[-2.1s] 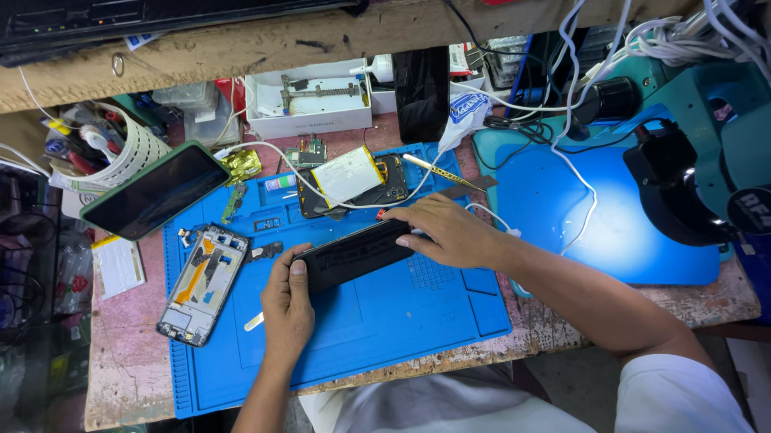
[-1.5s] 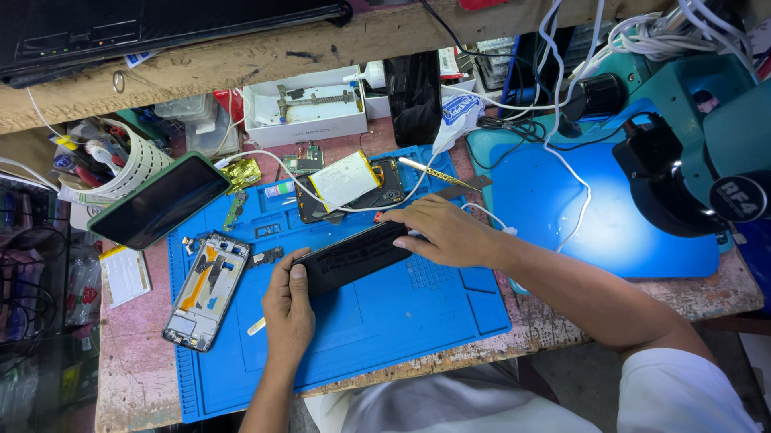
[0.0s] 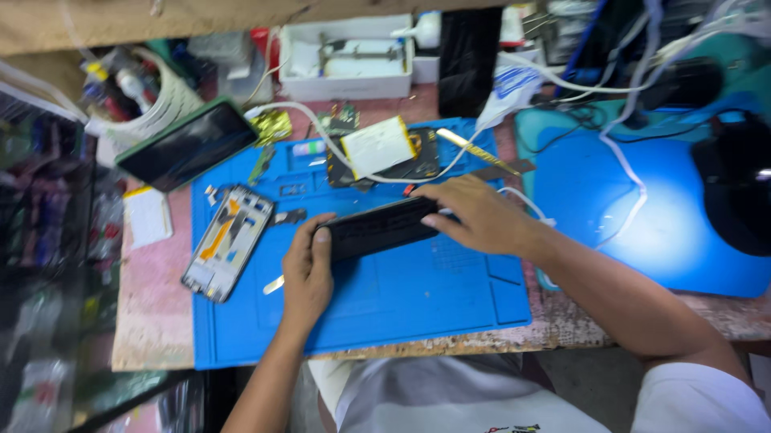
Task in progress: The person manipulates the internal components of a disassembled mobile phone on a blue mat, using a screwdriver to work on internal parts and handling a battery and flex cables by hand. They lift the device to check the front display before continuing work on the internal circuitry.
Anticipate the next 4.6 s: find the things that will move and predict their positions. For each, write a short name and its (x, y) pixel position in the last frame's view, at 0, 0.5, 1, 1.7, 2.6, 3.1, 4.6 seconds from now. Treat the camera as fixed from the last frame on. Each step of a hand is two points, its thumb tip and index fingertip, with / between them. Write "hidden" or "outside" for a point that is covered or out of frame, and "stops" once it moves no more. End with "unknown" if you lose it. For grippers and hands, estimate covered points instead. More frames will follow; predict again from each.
opened smartphone with white battery and green sticker: (379, 230) (380, 225) (380, 224) (380, 226) (380, 228) (393, 263) (378, 301)
left hand: (323, 233)/(333, 218) (325, 229)/(334, 214) (325, 229)/(334, 215) (326, 229)/(335, 215) (326, 231)/(334, 217) (351, 286)/(339, 272) (349, 344)/(316, 288)

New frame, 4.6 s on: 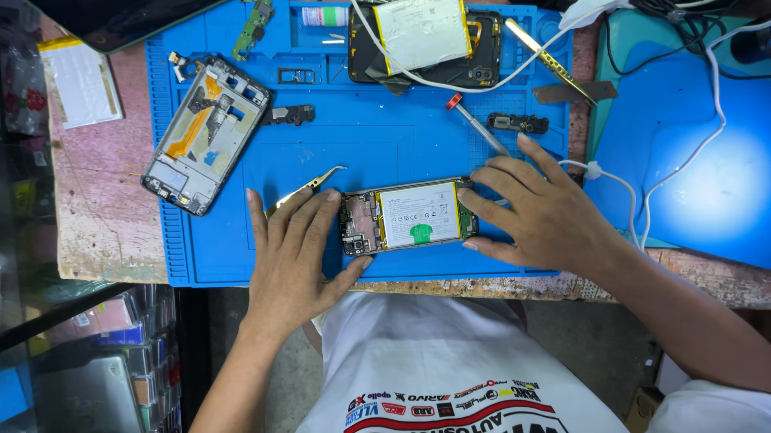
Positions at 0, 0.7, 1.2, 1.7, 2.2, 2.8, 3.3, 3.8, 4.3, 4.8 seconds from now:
opened smartphone with white battery and green sticker: (407, 216) (407, 219) (414, 214) (414, 214) (414, 214) (414, 214) (414, 214) (414, 214) (427, 206) (424, 209)
black plastic speaker module: (518, 123) (518, 123) (518, 123) (518, 123) (518, 123) (526, 115) (493, 246) (474, 238) (478, 203) (471, 203)
left hand: (367, 261)/(332, 194) (373, 262)/(360, 208) (368, 259)/(373, 207) (370, 259)/(378, 207) (389, 329)/(393, 299) (382, 405)/(374, 382) (463, 282)/(464, 245) (470, 257)/(462, 220) (431, 241)/(422, 205) (430, 243)/(418, 206)
right hand: (468, 241)/(466, 196) (468, 253)/(464, 196) (459, 254)/(465, 187) (456, 246)/(468, 189) (588, 190)/(583, 159) (543, 133)/(540, 110) (518, 234)/(522, 231) (479, 280)/(494, 244) (482, 236)/(487, 197) (481, 236)/(476, 195)

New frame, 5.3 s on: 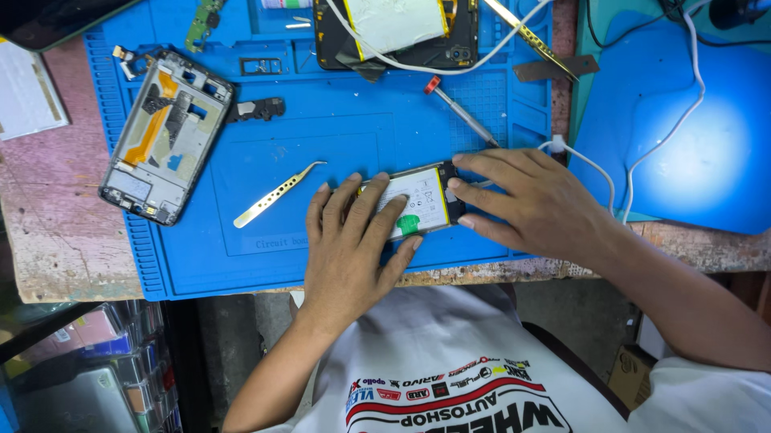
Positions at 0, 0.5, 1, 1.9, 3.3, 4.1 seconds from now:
opened smartphone with white battery and green sticker: (405, 202) (409, 201) (387, 207) (366, 223) (383, 215) (368, 225)
black plastic speaker module: (452, 192) (457, 194) (440, 206) (440, 206) (440, 206) (424, 209)
left hand: (418, 243)/(399, 199) (417, 240)/(399, 199) (435, 241)/(452, 195) (415, 251)/(425, 202) (379, 246)/(368, 202) (411, 256)/(389, 176)
right hand: (466, 225)/(457, 189) (462, 226)/(458, 190) (466, 234)/(462, 190) (447, 269)/(434, 231) (476, 166)/(485, 144) (440, 228)/(424, 195)

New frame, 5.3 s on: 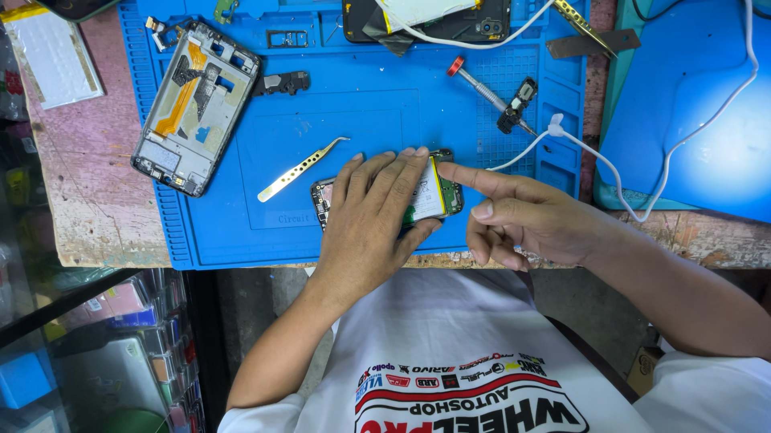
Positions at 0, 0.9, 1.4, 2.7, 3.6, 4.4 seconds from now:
opened smartphone with white battery and green sticker: (390, 191) (403, 189) (403, 189) (403, 189) (403, 189) (403, 177)
small green charging circuit board: (449, 186) (449, 186) (449, 186) (449, 186) (449, 186) (459, 170)
white charging cable: (711, 119) (711, 119) (711, 119) (711, 119) (711, 119) (735, 99)
left hand: (437, 230)/(421, 153) (433, 237)/(398, 152) (345, 187)/(328, 144) (341, 175)/(327, 142) (342, 179)/(327, 148) (431, 217)/(420, 171)
right hand: (481, 208)/(444, 174) (525, 162)/(510, 131) (502, 106)/(511, 101) (456, 142)/(461, 135) (460, 156)/(464, 140) (483, 174)/(487, 158)

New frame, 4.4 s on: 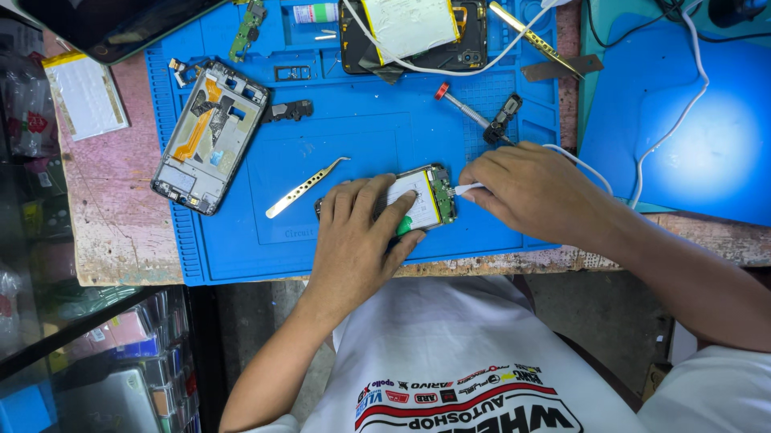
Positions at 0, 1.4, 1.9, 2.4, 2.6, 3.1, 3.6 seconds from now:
opened smartphone with white battery and green sticker: (393, 202) (377, 211) stops
small green charging circuit board: (442, 195) (457, 286) (436, 219) (414, 148) (403, 133) (431, 121) (446, 114)
small green charging circuit board: (248, 30) (248, 30) (248, 30) (248, 30) (248, 30) outside (387, 83)
white charging cable: (672, 129) (638, 150) (643, 150) (668, 111) stops
left hand: (421, 240)/(408, 198) (460, 294)/(439, 294) (386, 281)/(384, 278) (406, 158)/(399, 143) (383, 139)/(365, 87) (216, 17)/(196, 8) (388, 114)/(379, 73)
right hand: (465, 199)/(468, 185) (476, 294)/(477, 285) (516, 271)/(504, 267) (438, 184)/(444, 136) (429, 145)/(436, 129) (444, 123)/(467, 106) (444, 116)/(428, 108)

